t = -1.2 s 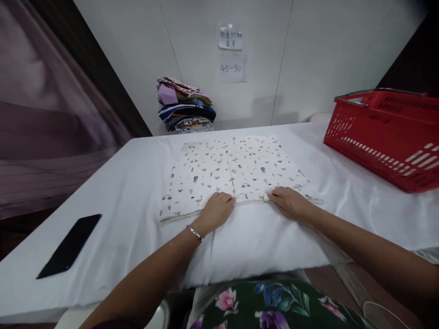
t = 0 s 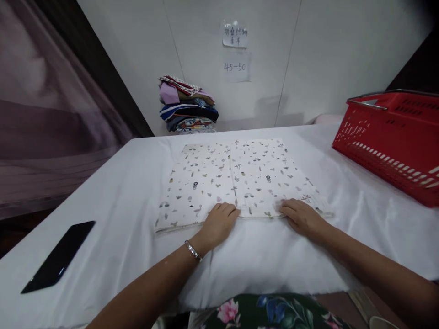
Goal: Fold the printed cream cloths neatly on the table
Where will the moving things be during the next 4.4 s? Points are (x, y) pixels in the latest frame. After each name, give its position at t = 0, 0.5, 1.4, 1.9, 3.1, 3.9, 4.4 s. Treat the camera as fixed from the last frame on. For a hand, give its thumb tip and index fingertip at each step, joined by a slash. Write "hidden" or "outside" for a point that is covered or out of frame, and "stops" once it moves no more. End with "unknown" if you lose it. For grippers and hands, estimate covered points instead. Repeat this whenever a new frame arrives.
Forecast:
left hand: (231, 216)/(239, 214) (245, 215)/(251, 216) (244, 219)/(252, 219) (245, 218)/(253, 217) stops
right hand: (289, 215)/(279, 214) (293, 212)/(281, 208) (327, 216)/(313, 208) (321, 214)/(313, 211) (303, 217)/(297, 216) (301, 218)/(294, 217) (294, 217)/(287, 215)

